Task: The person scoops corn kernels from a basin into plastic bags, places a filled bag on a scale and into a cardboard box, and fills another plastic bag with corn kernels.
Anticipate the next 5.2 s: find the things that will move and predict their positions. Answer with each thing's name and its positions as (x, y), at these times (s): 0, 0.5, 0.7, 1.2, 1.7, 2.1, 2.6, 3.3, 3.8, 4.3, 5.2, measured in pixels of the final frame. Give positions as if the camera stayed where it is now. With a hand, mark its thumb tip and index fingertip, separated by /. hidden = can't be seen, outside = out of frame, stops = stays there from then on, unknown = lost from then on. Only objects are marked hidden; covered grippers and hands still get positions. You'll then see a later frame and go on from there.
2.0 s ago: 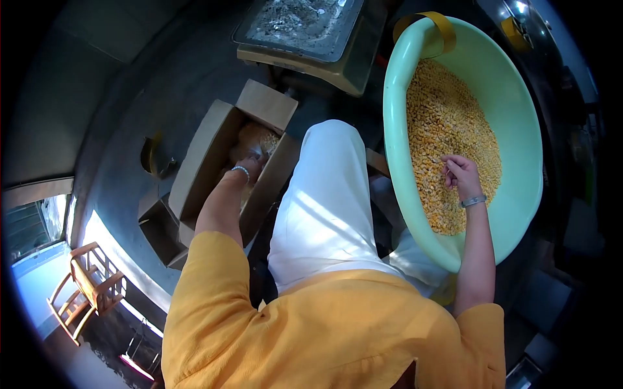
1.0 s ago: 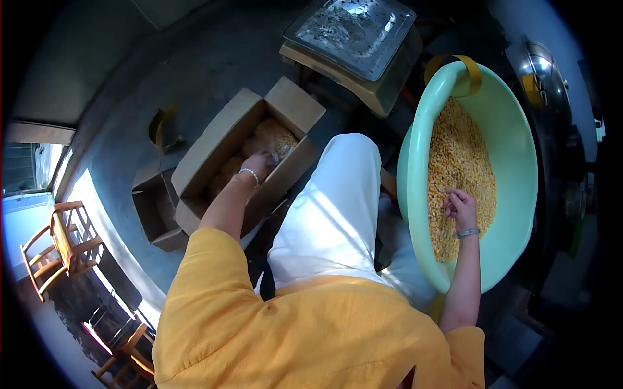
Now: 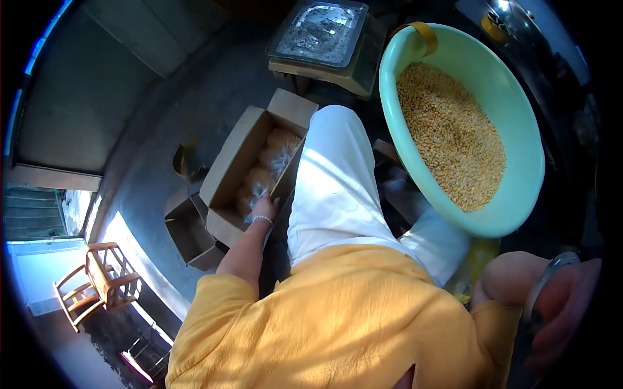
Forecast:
green basin of corn kernels: (460, 129) (460, 129) (460, 129) (454, 140) (458, 132) (462, 128) (463, 128) (463, 129) (456, 131) stops
long open cardboard box: (255, 170) (257, 169) (256, 169) (242, 162) (250, 164) (254, 153) stops
wooden chair: (386, 150) (386, 150) (386, 150) (386, 150) (386, 150) (386, 150) (386, 150) (386, 150) (402, 181) (388, 172) (388, 175)
left hand: (277, 199)/(269, 196) (277, 200)/(269, 195) (277, 199)/(268, 194) (267, 196)/(268, 194) (276, 199)/(268, 197) (273, 184)/(268, 175) (417, 127)/(407, 115) (401, 118)/(398, 119) (373, 155)/(365, 169) (374, 149)/(372, 156) (376, 147)/(373, 153)

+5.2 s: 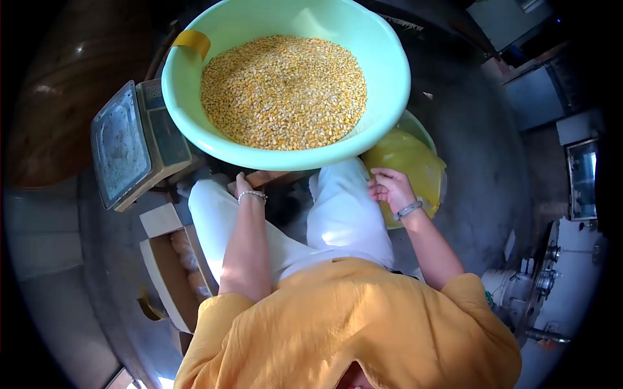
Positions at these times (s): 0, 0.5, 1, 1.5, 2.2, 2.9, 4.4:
wooden chair: (273, 177) (256, 180) stops
left hand: (240, 171)/(245, 175) (211, 208)/(214, 200) (214, 272)/(221, 274) (222, 275)/(225, 275) (216, 265)/(218, 268) (206, 258)/(212, 256) (201, 208)/(200, 202)
right hand: (378, 176)/(371, 173) (388, 220)/(385, 222) (381, 212)/(381, 214) (238, 218)/(238, 221) (267, 195)/(263, 199) (356, 203)/(350, 203) (352, 183)/(350, 180)

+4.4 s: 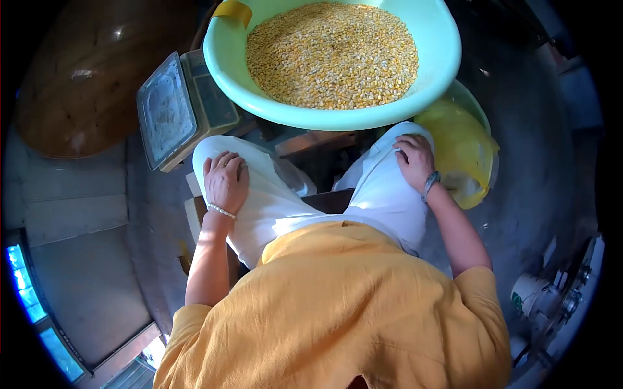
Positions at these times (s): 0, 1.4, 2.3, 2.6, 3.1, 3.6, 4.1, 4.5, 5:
green basin of corn kernels: (332, 56) (332, 56) (331, 38) stops
left hand: (242, 167)/(242, 161) (223, 109)/(230, 105) (222, 73)/(227, 73) (229, 79)/(232, 83) (228, 81)/(231, 83) (313, 77)/(310, 69) (314, 78)/(314, 77) (308, 77)/(306, 75) (308, 77)/(307, 79)
right hand: (400, 152)/(397, 148) (439, 116)/(431, 115) (427, 78)/(431, 78) (431, 73)/(433, 74) (436, 71)/(437, 68) (467, 143)/(463, 142) (457, 165)/(457, 163) (455, 163)/(454, 169) (508, 148)/(506, 152)

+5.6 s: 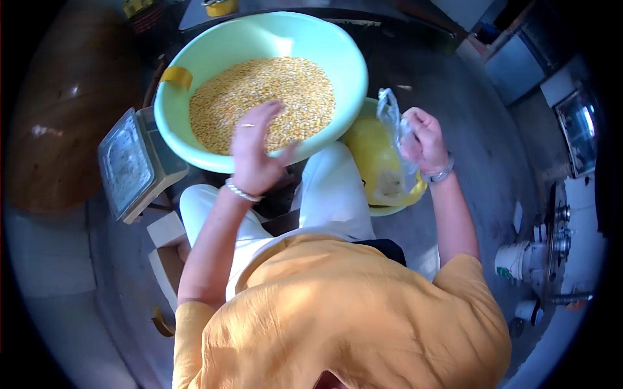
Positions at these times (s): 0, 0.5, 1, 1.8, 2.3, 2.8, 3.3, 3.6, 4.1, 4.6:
clear plastic bag: (395, 131) (309, 183) (305, 157) (245, 124) (227, 104) (231, 113) (238, 109) (244, 114) stops
left hand: (292, 141)/(283, 108) (276, 177)/(274, 175) (268, 160)/(276, 168) (224, 132)/(215, 122) (202, 105)/(209, 116) (202, 107)/(201, 115) (210, 102)/(210, 109) (219, 122)/(207, 118) (215, 123)/(208, 122) (209, 126)/(207, 122)
right hand: (409, 115)/(404, 124) (353, 142)/(354, 156) (293, 175)/(287, 166) (271, 101)/(247, 69) (232, 120)/(215, 118) (261, 80)/(252, 81) (255, 117)/(259, 103) (267, 118)/(269, 109) (273, 65)/(274, 74) (229, 125)/(236, 130)

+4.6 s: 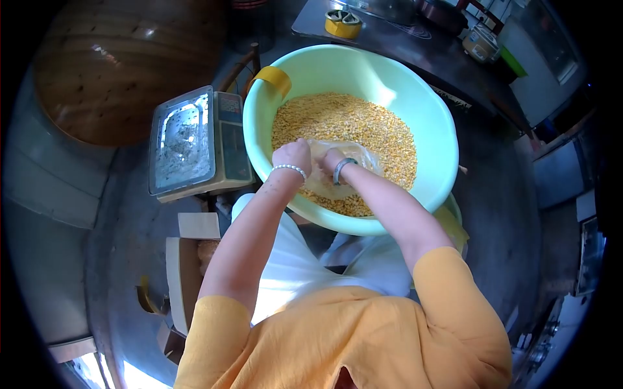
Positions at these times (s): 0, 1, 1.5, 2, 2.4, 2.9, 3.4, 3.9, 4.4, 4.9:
right hand: (313, 159)/(317, 166) (327, 194)/(325, 193) (371, 132)/(368, 128) (350, 164)/(357, 162) (357, 158)/(362, 164) (347, 117)/(349, 129) (326, 154)/(328, 156) (345, 155)/(337, 146) (373, 161)/(379, 155) (359, 160)/(367, 160)

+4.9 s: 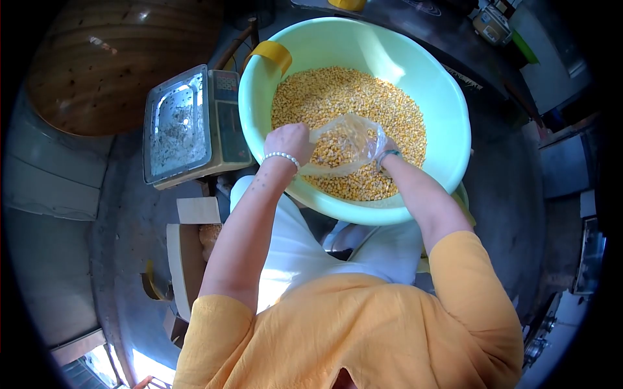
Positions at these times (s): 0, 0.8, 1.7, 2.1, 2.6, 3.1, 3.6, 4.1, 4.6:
right hand: (365, 139)/(374, 140) (330, 128)/(334, 137) (341, 185)/(318, 182) (382, 104)/(376, 101) (363, 140)/(374, 142) (367, 144)/(373, 145) (372, 131)/(376, 135) (317, 145)/(322, 153) (309, 143)/(302, 142)

